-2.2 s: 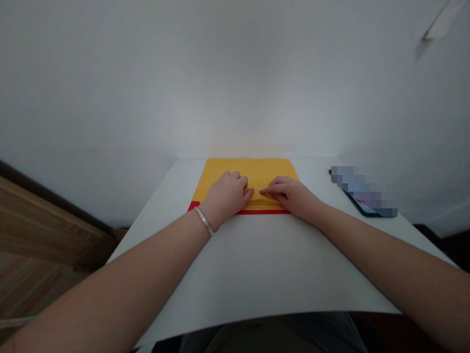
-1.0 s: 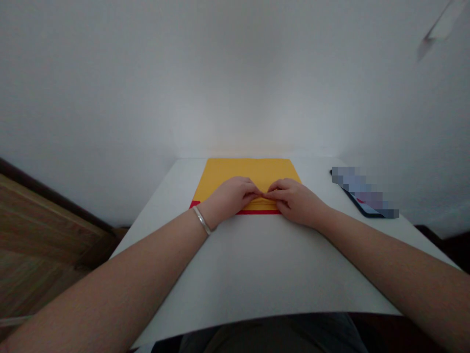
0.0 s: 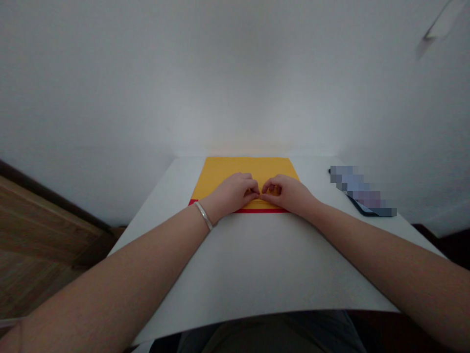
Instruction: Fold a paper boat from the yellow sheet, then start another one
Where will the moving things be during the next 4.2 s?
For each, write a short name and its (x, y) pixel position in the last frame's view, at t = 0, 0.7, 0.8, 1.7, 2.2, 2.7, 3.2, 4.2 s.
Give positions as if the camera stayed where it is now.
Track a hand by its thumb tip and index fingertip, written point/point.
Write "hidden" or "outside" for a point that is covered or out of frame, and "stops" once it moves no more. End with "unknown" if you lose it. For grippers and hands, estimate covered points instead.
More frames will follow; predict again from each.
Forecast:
left hand: (256, 194)/(256, 194) (255, 197)/(259, 198) (255, 201)/(261, 201) (254, 200)/(256, 204) (258, 195)/(261, 186) (249, 197)/(255, 183) (239, 198)/(242, 182) (259, 205)/(267, 190)
right hand: (260, 196)/(264, 195) (265, 195)/(264, 195) (269, 195)/(266, 196) (275, 203)/(261, 201) (274, 205)/(260, 204) (286, 208)/(275, 211) (294, 209)/(283, 213) (274, 198)/(274, 190)

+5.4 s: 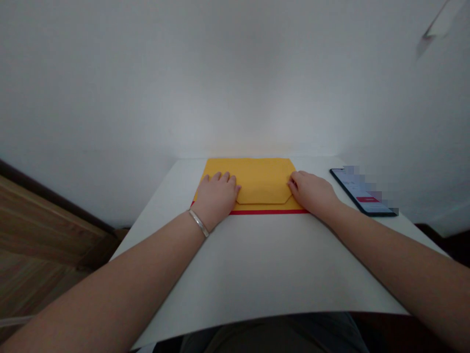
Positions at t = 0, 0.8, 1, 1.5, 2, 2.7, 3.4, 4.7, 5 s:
folded yellow paper boat: (263, 193) (267, 184) (265, 183) (265, 180) (269, 191) (266, 194) (272, 183) (271, 174) (270, 176)
left hand: (240, 186)/(236, 182) (255, 193)/(258, 195) (261, 197)/(255, 197) (246, 188)/(250, 183) (255, 193)/(268, 190) (255, 193)/(264, 194) (262, 181)/(262, 160) (264, 169)/(264, 174) (262, 170)/(268, 168)
right hand: (289, 181)/(292, 185) (281, 185)/(281, 188) (282, 190)/(276, 183) (282, 185)/(278, 181) (281, 192)/(278, 194) (268, 196)/(268, 198) (287, 186)/(285, 189) (275, 171)/(273, 166) (285, 167)/(279, 173)

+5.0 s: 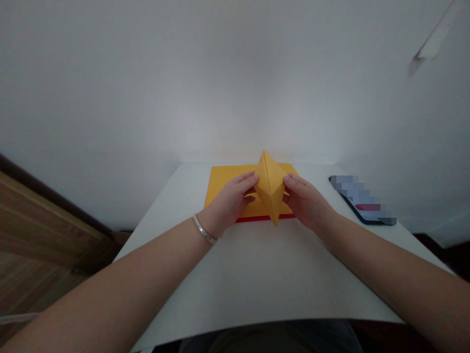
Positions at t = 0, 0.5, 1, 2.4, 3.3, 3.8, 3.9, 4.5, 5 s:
folded yellow paper boat: (269, 185) (268, 179) (271, 182) (271, 183) (268, 185) (270, 186) (270, 186) (272, 172) (263, 188)
left hand: (262, 179)/(268, 177) (267, 180)/(276, 181) (263, 182)/(275, 178) (266, 179)/(276, 181) (264, 179)/(273, 180) (264, 181)/(273, 183) (264, 182)/(272, 183) (259, 179)/(262, 178) (247, 176)/(255, 173)
right hand: (283, 177)/(278, 182) (279, 180)/(272, 185) (280, 188)/(270, 186) (281, 185)/(268, 184) (280, 181)/(268, 185) (282, 179)/(269, 179) (281, 178)/(268, 180) (283, 185)/(276, 178) (281, 197)/(280, 198)

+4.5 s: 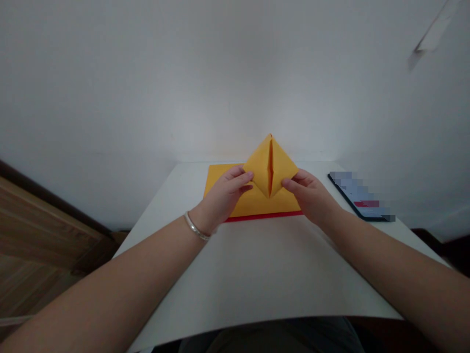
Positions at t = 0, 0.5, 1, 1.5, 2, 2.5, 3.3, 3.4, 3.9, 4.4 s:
folded yellow paper boat: (270, 168) (261, 185) (264, 193) (267, 194) (267, 185) (261, 176) (270, 185) (271, 187) (268, 186) (267, 188)
left hand: (256, 175)/(259, 174) (244, 173)/(252, 170) (247, 178)/(248, 169) (243, 179)/(242, 172) (241, 177)/(244, 168) (264, 199)/(270, 192) (253, 193)/(251, 196) (250, 189)/(251, 191) (237, 178)/(240, 178) (237, 183)/(243, 178)
right hand: (281, 181)/(274, 174) (280, 194)/(279, 195) (279, 195)/(273, 188) (291, 187)/(285, 174) (287, 186)/(289, 187) (270, 201)/(268, 191) (294, 178)/(291, 172) (294, 179)/(293, 171) (296, 179)/(295, 178) (295, 182)/(292, 178)

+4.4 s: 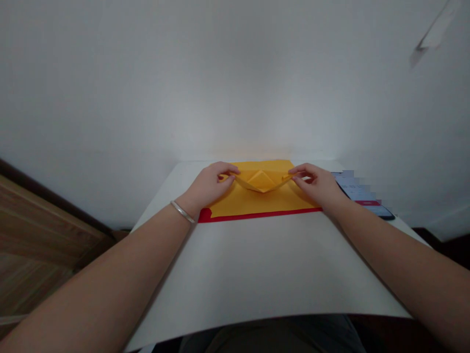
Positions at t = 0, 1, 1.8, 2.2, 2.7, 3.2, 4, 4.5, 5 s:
folded yellow paper boat: (263, 181) (291, 169) (313, 169) (310, 164) (324, 165) stops
yellow paper sheet: (255, 197) (255, 197) (255, 197) (248, 181) (247, 175) (249, 173) (256, 181) (256, 192) (262, 189)
left hand: (234, 178)/(239, 173) (252, 209)/(257, 190) (251, 211)/(253, 196) (253, 208)/(255, 195) (247, 199)/(250, 199) (241, 183)/(245, 187) (228, 175)/(228, 165) (233, 168)/(240, 170) (240, 185)/(249, 178)
right hand: (292, 177)/(289, 173) (309, 174)/(319, 179) (323, 181)/(334, 184) (313, 176)/(320, 175) (278, 199)/(276, 196) (282, 198)/(279, 196) (296, 212)/(287, 207) (290, 226)/(294, 226) (282, 211)/(284, 213)

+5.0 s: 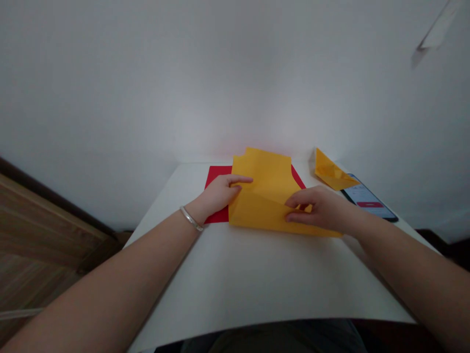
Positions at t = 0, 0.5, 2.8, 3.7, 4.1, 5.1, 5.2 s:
yellow paper sheet: (267, 194) (279, 190) (266, 179) (269, 205) (266, 211) stops
left hand: (243, 188)/(253, 181) (256, 183)/(265, 190) (241, 184)/(235, 161) (247, 180)/(249, 169) (258, 188)/(263, 171) (260, 175)/(273, 165) (262, 176)/(274, 165)
right hand: (286, 216)/(289, 218) (292, 187)/(293, 188) unknown

